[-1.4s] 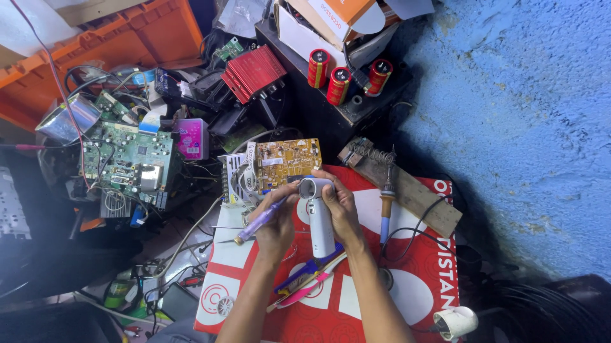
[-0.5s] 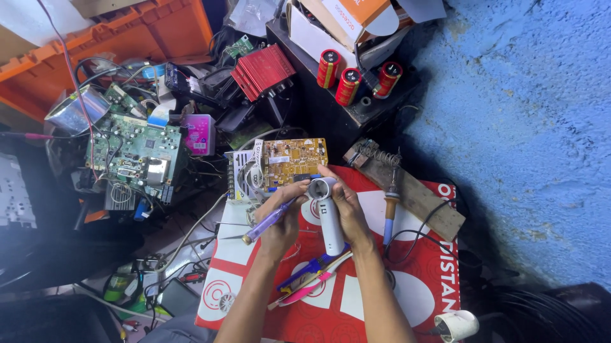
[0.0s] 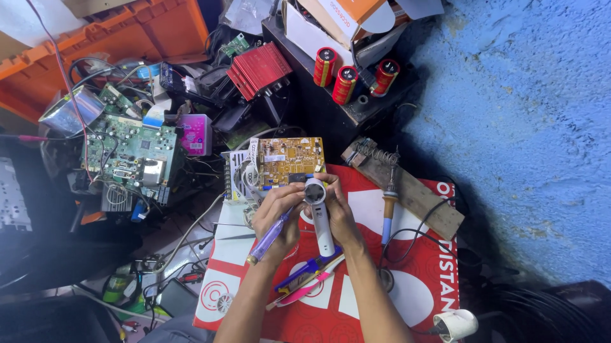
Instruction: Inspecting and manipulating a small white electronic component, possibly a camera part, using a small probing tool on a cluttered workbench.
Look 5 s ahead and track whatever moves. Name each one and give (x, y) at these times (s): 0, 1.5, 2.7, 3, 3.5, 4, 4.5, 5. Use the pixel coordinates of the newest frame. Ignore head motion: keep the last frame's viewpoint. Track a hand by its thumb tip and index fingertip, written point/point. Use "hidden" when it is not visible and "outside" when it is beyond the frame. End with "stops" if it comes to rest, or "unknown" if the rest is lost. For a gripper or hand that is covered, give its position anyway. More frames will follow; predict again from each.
purple tester screwdriver: (271, 235) (264, 207) (265, 233) (272, 237) (271, 232) (260, 201) (262, 205) (269, 215)
right hand: (330, 186)/(316, 177) (328, 191)/(314, 183) (328, 187)/(316, 180) (327, 186)/(317, 181) (324, 186)/(313, 181) (322, 190)/(312, 182) (319, 193)/(307, 188) (321, 195)/(312, 185)

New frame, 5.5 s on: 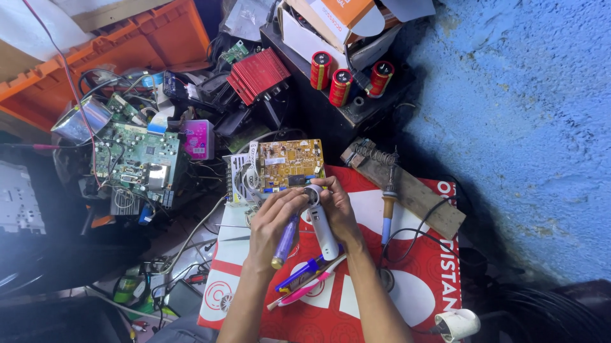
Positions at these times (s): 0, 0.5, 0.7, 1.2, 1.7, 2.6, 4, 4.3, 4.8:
white handheld mini fan: (321, 222) (320, 223) (320, 223) (325, 224) (323, 215) (320, 196) (335, 182) stops
purple tester screwdriver: (286, 239) (299, 249) (295, 247) (246, 204) (250, 197) (252, 186) (284, 253) (285, 248) (282, 244)
left hand: (302, 204)/(310, 198) (305, 211)/(312, 200) (305, 209)/(310, 198) (282, 196)/(292, 199) (280, 204)/(288, 202) (276, 197)/(283, 196) (302, 209)/(298, 205) (305, 207)/(303, 203) (304, 205)/(301, 199)
right hand: (324, 191)/(313, 183) (324, 191)/(312, 184) (324, 190)/(311, 183) (317, 196)/(302, 185) (328, 197)/(302, 192) (382, 192)/(304, 186) (336, 189)/(328, 175) (329, 192)/(327, 175) (325, 192)/(325, 177)

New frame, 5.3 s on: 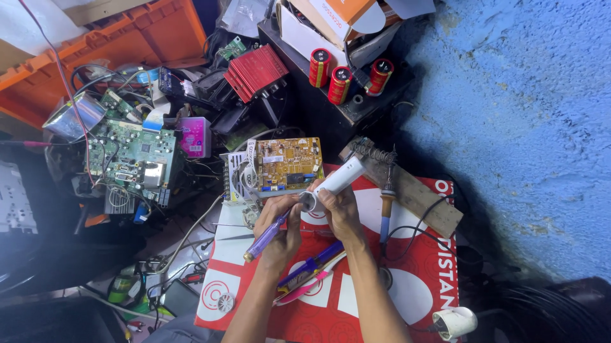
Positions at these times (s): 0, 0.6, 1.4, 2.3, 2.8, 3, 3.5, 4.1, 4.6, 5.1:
white handheld mini fan: (334, 182) (346, 183) (342, 185) (344, 184) (345, 183) (344, 184) (346, 185) stops
purple tester screwdriver: (268, 234) (285, 241) (269, 217) (286, 230) (287, 230) (286, 230) (247, 232) (284, 235) stops
left hand: (297, 204)/(298, 200) (314, 211)/(315, 207) (309, 205)/(314, 205) (315, 209)/(315, 206) (316, 209)/(315, 205) (316, 207)/(315, 204) (281, 216)/(290, 213) (311, 211)/(313, 205) stops
right hand: (320, 192)/(324, 179) (343, 183)/(333, 188) (338, 183)/(330, 186) (338, 184)/(327, 191) (339, 183)/(332, 185) (338, 184)/(332, 186) (351, 185)/(337, 181) (362, 187)/(337, 176) stops

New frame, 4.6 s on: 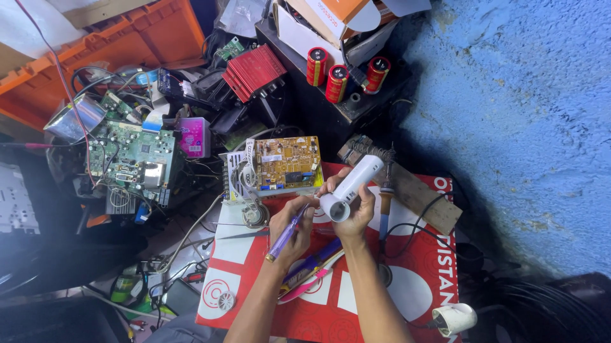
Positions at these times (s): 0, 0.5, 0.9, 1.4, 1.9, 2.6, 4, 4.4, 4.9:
white handheld mini fan: (350, 187) (348, 184) (340, 180) (319, 189) (304, 211) stops
purple tester screwdriver: (287, 233) (286, 236) (287, 234) (271, 230) (250, 230) (270, 234) (270, 230) stops
left hand: (310, 208)/(314, 200) (308, 207)/(311, 199) (304, 205)/(307, 194) (290, 204)/(283, 188) (274, 194)/(273, 194) (290, 201)/(287, 188) (286, 197)/(285, 184) stops
right hand: (363, 186)/(342, 175) (363, 182)/(340, 174) (357, 181)/(328, 172) (347, 192)/(334, 182) (294, 222)/(296, 196) (312, 195)/(306, 162) (310, 201)/(322, 174) stops

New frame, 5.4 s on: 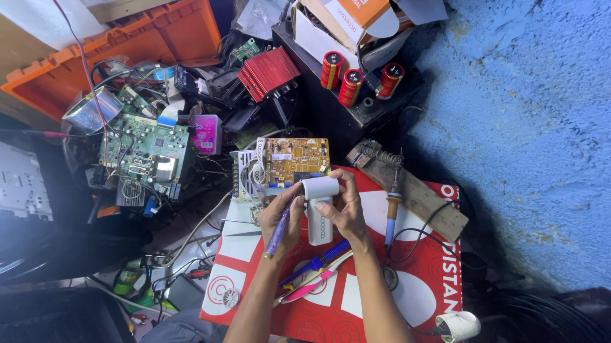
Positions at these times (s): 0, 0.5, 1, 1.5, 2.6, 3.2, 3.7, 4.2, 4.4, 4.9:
white handheld mini fan: (320, 209) (324, 214) (327, 222) (340, 212) (321, 208) (313, 202) (307, 191) (293, 184) stops
purple tester screwdriver: (280, 229) (287, 238) (288, 239) (285, 218) (284, 224) (286, 229) (266, 234) (248, 231) (252, 231) (253, 232)
left hand: (298, 198)/(299, 183) (306, 201)/(305, 189) (313, 210)/(304, 188) (294, 190)/(282, 176) (294, 193)/(281, 179) (296, 196)/(286, 182) (289, 210)/(288, 189) (276, 197)/(268, 186) (277, 195)/(269, 185) (282, 199)/(270, 185)
right hand: (317, 206)/(332, 177) (329, 198)/(327, 174) (331, 197)/(308, 184) (345, 210)/(322, 170) (322, 189)/(302, 168) (320, 188)/(315, 157) (315, 189)/(332, 166) (331, 181)/(339, 162) (329, 181)/(338, 161) (333, 184)/(335, 162)

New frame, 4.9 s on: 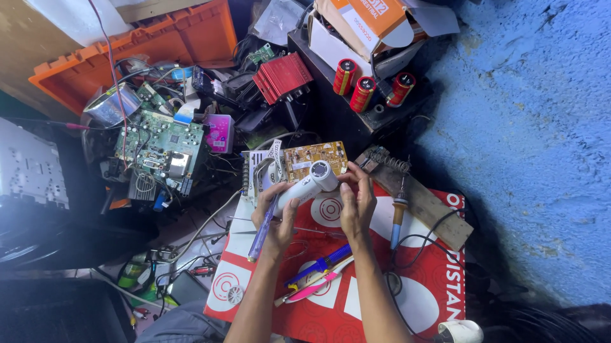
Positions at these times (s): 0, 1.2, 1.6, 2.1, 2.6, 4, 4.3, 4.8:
yellow-brown circuit board: (316, 163) (320, 205) stops
left hand: (293, 198)/(282, 184) (289, 195)/(278, 182) (299, 197)/(287, 182) (297, 194)/(277, 176) (293, 193)/(268, 174) stops
right hand: (343, 186)/(346, 166) (313, 210)/(323, 209) (329, 190)/(342, 161) (328, 190)/(333, 169) (326, 191)/(330, 173) (332, 192)/(327, 178) stops

